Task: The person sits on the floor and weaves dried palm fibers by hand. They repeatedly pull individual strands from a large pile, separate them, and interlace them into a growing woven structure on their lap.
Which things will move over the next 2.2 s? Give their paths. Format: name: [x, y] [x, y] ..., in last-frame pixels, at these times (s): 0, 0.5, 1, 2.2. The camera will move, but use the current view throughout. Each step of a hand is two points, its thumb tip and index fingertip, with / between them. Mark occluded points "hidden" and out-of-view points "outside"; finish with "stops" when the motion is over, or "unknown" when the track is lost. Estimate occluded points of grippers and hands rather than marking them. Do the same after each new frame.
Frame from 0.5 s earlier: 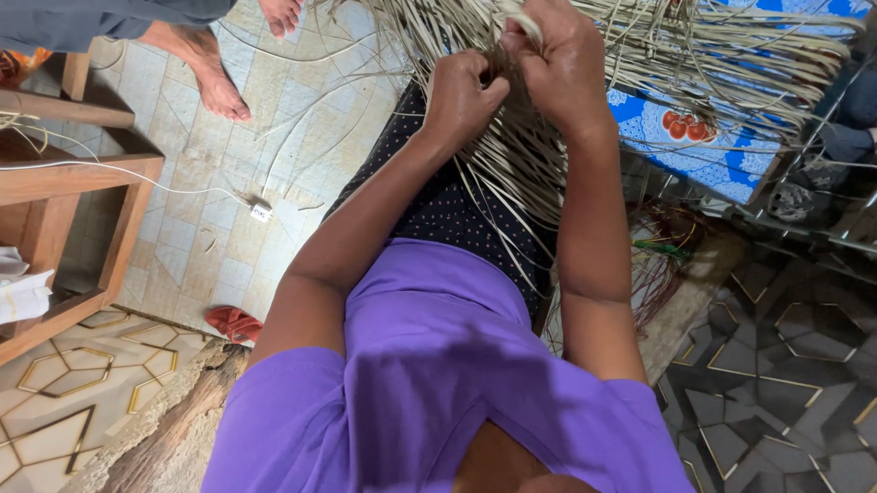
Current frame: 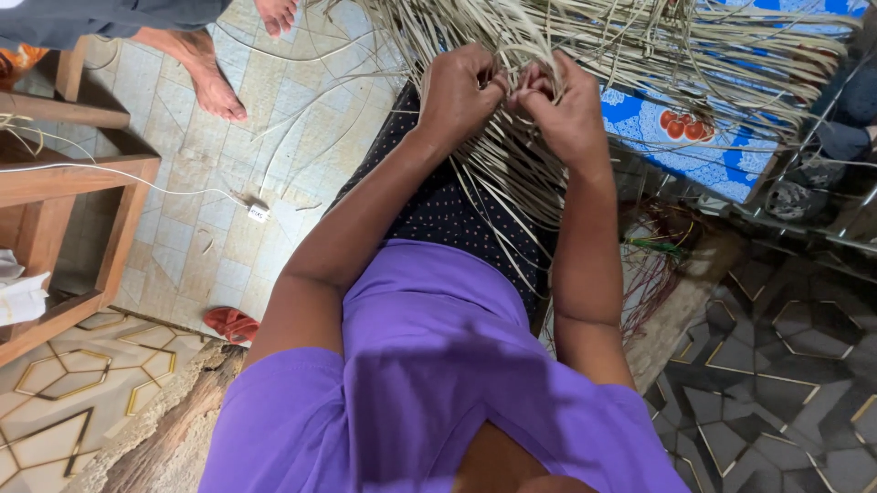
right hand: [524, 92]/[524, 88] [512, 92]/[520, 91] [525, 58]/[541, 81] [518, 43]/[519, 47]

